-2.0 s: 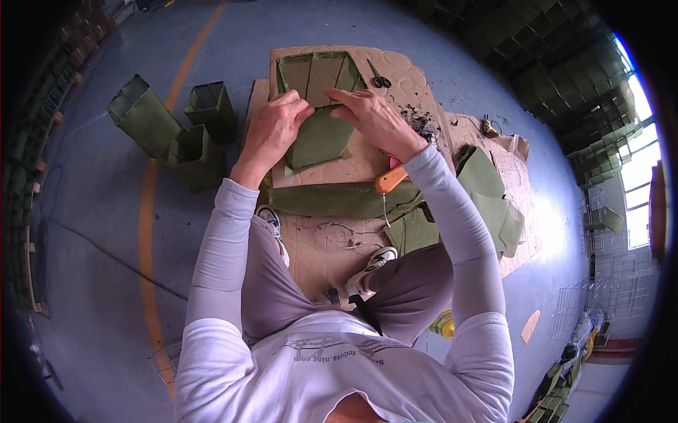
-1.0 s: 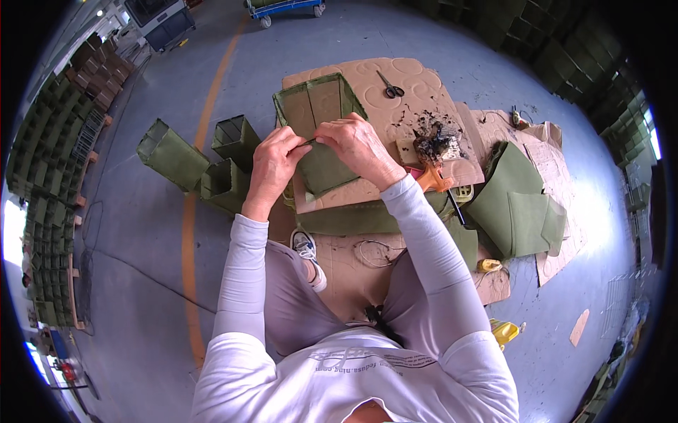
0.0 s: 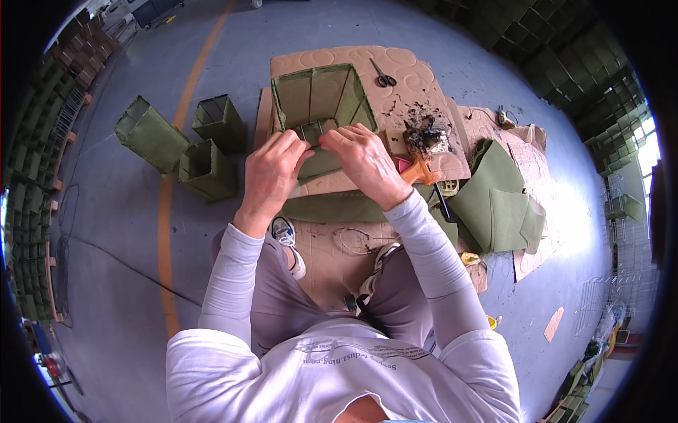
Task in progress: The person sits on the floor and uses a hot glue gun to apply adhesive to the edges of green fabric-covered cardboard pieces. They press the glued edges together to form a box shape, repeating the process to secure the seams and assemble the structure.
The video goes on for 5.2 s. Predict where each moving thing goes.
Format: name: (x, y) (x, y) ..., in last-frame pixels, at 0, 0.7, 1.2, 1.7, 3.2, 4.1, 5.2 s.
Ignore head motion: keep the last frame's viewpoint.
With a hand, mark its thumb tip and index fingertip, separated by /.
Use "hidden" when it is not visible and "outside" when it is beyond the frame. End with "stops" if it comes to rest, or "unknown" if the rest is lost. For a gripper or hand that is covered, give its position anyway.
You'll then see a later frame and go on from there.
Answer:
green fabric-covered wire-frame box: (320, 118) (348, 166) (344, 175) (345, 181) (347, 183) (345, 139) (350, 144)
orange hot glue gun: (421, 166) (421, 166) (421, 166) (421, 166) (421, 166) (421, 166) (434, 155)
left hand: (309, 153)/(305, 147) (324, 231)/(327, 219) (332, 250)/(331, 233) (306, 181)/(297, 143) (303, 160)/(310, 142) (346, 138)/(359, 122) (357, 151)/(362, 129)
right hand: (333, 154)/(328, 143) (366, 237)/(355, 217) (370, 244)/(365, 224) (368, 255)/(358, 230) (372, 253)/(374, 233) (379, 172)/(376, 167) (411, 164)/(412, 165)

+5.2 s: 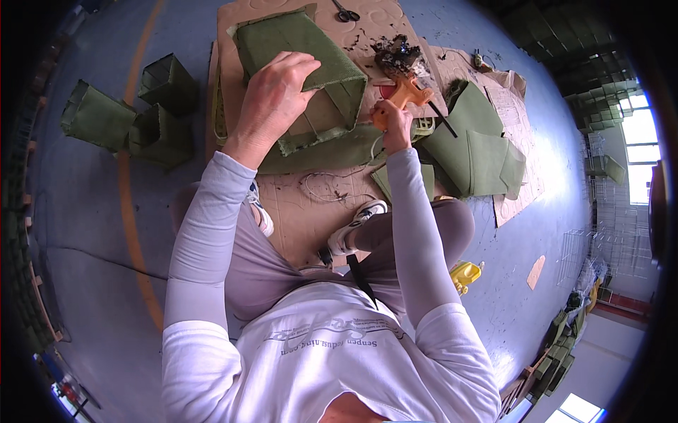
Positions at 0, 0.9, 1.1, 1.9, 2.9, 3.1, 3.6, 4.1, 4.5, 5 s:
green fabric-covered wire-frame box: (302, 80) (301, 76) (301, 77) (299, 84) (301, 91) stops
orange hot glue gun: (405, 91) (412, 85) (420, 83) (422, 180) (390, 155) (390, 151) (386, 140) (382, 134) (378, 138) (378, 141)
left hand: (312, 87)/(316, 61) (309, 87)/(313, 61) (310, 87)/(314, 61) (310, 94)/(318, 67) (314, 106)/(323, 90) (315, 107)/(324, 90) (324, 108)/(326, 97) (325, 108)/(327, 97) (324, 112)/(333, 95) (320, 112)/(329, 85)
right hand: (379, 102)/(380, 103) (400, 101)/(392, 96) (411, 104)/(401, 95) (409, 216)/(404, 172) (380, 188)/(377, 172) (375, 181)/(377, 171) (378, 174)/(378, 165) (380, 173)/(379, 160) (375, 176)/(374, 164) (370, 176)/(371, 162)

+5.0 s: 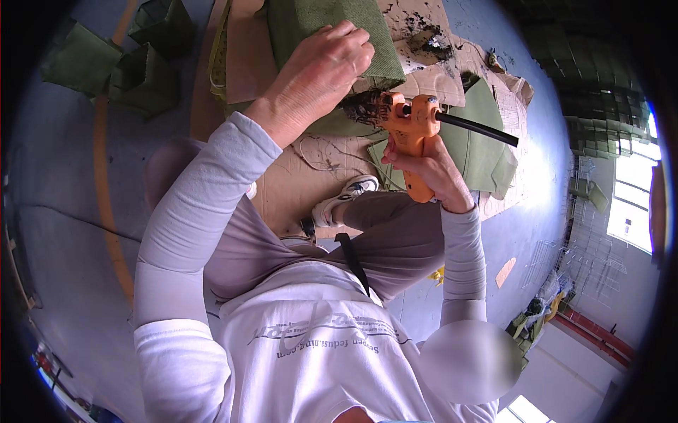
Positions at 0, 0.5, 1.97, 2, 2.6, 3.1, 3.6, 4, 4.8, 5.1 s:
green fabric-covered wire-frame box: (331, 51) (332, 47) (332, 21) (333, 22) (340, 19) (328, 17) (326, 14) (331, 12) outside outside
orange hot glue gun: (407, 121) (402, 118) (420, 72) (421, 72) (460, 81) stops
left hand: (348, 74)/(369, 47) (349, 76)/(366, 50) (348, 1)/outside (346, 2)/outside outside (332, 79)/(342, 66) (335, 78)/(344, 63) (334, 74)/(341, 66) (325, 41)/(336, 27) (337, 35)/(354, 26)
right hand: (389, 155)/(390, 141) (386, 153)/(387, 148) (411, 68)/(407, 83) (407, 69)/(407, 87) (392, 21)/(396, 37) (386, 24)/(391, 43) (383, 23)/(388, 42) (389, 18)/(392, 38) (384, 55)/(385, 38) (387, 53)/(384, 34)

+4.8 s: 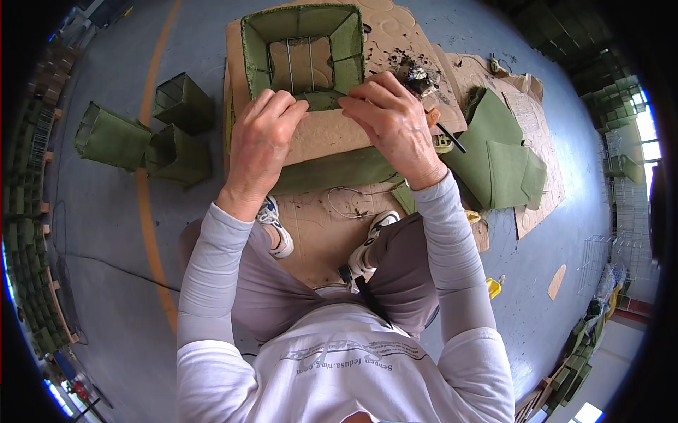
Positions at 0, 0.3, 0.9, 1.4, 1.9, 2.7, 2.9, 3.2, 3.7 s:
green fabric-covered wire-frame box: (303, 59) (304, 56) (310, 59) (307, 59) (308, 63) (341, 135) (341, 140) (353, 159) (354, 166)
left hand: (300, 119)/(304, 104) (308, 110)/(319, 98) (310, 75)/(310, 68) (313, 68)/(314, 58) (312, 81)/(317, 72) (343, 183)/(355, 152) (324, 109)/(332, 81) (351, 163)/(358, 141) (324, 150)/(338, 131)
right hand: (353, 116)/(347, 101) (355, 112)/(347, 96) (348, 75)/(343, 65) (349, 68)/(342, 56) (367, 63)/(358, 51) (381, 139)/(386, 136) (380, 131)/(387, 131) (416, 197)/(403, 214) (534, 271)/(523, 275)

